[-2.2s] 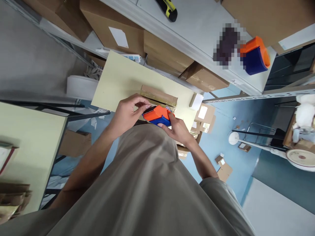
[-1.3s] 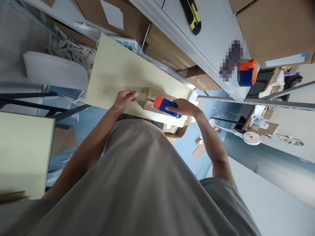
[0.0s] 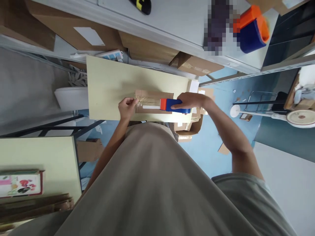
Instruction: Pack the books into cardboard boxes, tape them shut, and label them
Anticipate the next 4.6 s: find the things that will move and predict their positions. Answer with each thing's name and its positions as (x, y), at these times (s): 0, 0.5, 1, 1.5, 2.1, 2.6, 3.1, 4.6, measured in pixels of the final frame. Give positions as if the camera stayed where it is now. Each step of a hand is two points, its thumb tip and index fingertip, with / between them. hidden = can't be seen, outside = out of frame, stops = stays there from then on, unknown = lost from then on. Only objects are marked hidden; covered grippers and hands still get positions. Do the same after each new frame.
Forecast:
small brown cardboard box: (154, 102) (154, 102) (153, 101) (164, 104) (164, 104) (158, 102) (155, 103) (141, 89)
red-orange and blue tape dispenser: (175, 106) (188, 103) (181, 108) (183, 100) (171, 1) outside outside hidden
left hand: (138, 99)/(134, 101) (138, 99)/(134, 100) (139, 99)/(135, 100) (178, 98)/(180, 93) (185, 74)/(191, 44) (143, 101)/(137, 100) (140, 103)/(138, 104) (150, 113)/(148, 107)
right hand: (172, 110)/(181, 109) (186, 109)/(193, 107) (181, 111)/(182, 111) (190, 108)/(190, 106) (185, 21)/outside (166, 106)/(174, 99) (172, 105)/(168, 103) unknown

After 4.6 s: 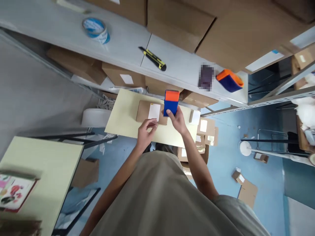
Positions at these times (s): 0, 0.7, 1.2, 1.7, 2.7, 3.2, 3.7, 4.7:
red-orange and blue tape dispenser: hidden (168, 136) (175, 139) (176, 142) (176, 127) (172, 128) (162, 134) (161, 128)
left hand: (157, 125)/(157, 121) (168, 138)/(163, 127) (172, 139)/(170, 136) (168, 140)/(168, 141) (153, 127)/(153, 127) (148, 123)/(142, 121) (154, 122)/(146, 116) (152, 118)/(144, 108)

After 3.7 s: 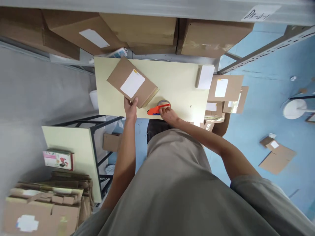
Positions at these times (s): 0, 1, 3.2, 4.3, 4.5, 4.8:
small brown cardboard box: (132, 83) (134, 88) (132, 90) (126, 90) (130, 91) (130, 91)
red-orange and blue tape dispenser: (159, 109) (155, 102) (171, 79) outside outside outside
left hand: (139, 96)/(130, 90) (136, 91)/(123, 78) (149, 107)/(156, 97) (145, 89)/(133, 67) (140, 103)/(132, 88) (143, 110)/(138, 99)
right hand: (164, 113)/(162, 110) (160, 104)/(156, 101) (170, 87)/(169, 87) outside (161, 65)/(156, 53) (149, 113)/(151, 114)

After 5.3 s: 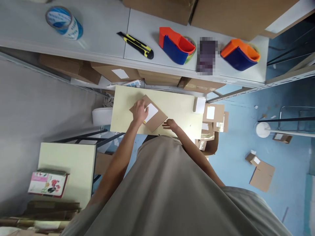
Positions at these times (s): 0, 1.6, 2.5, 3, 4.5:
small brown cardboard box: (149, 113) (167, 108) stops
white shipping label: hidden hidden (199, 105) (199, 105) (204, 99)
left hand: (148, 108)/(145, 102) (157, 117)/(153, 113) (176, 119)/(176, 112) (186, 123)/(187, 118) (197, 108)/(197, 102)
right hand: (164, 119)/(162, 121) (181, 120)/(182, 112) (199, 104)/(198, 97) (202, 101)/(200, 99) (209, 90)/(207, 92)

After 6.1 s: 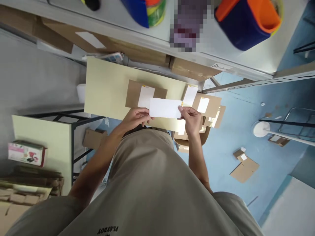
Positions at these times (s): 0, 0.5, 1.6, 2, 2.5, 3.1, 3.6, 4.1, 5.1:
white shipping label: (165, 108) (130, 113) (74, 114) (78, 119) (95, 114) (111, 108) (124, 101) (136, 103) (147, 98)
left hand: (152, 118)/(151, 118) (109, 125)/(114, 125) (66, 119)/(74, 120) (72, 118)/(78, 119) unknown
right hand: (180, 107)/(180, 110) (141, 109)/(146, 112) (62, 119)/(69, 120) (65, 121)/(70, 121) (85, 118)/(92, 123) (108, 117)/(108, 117) (123, 118)/(127, 118) (139, 111)/(141, 115) (151, 98)/(152, 100)

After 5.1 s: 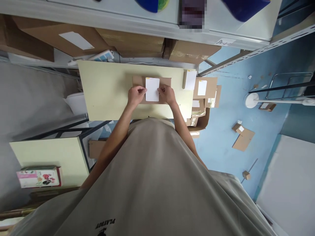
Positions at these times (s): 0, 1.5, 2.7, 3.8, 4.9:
small brown cardboard box: (152, 90) (152, 90) (152, 90) (153, 91) (166, 112)
left hand: (146, 90)/(146, 91) (146, 90)/(146, 92) (148, 96)/(143, 92) (147, 101)/(148, 95) (148, 117)/(145, 109)
right hand: (157, 89)/(159, 91) (159, 89)/(159, 91) (150, 95)/(146, 86) (152, 99)/(149, 91) (185, 116)/(183, 109)

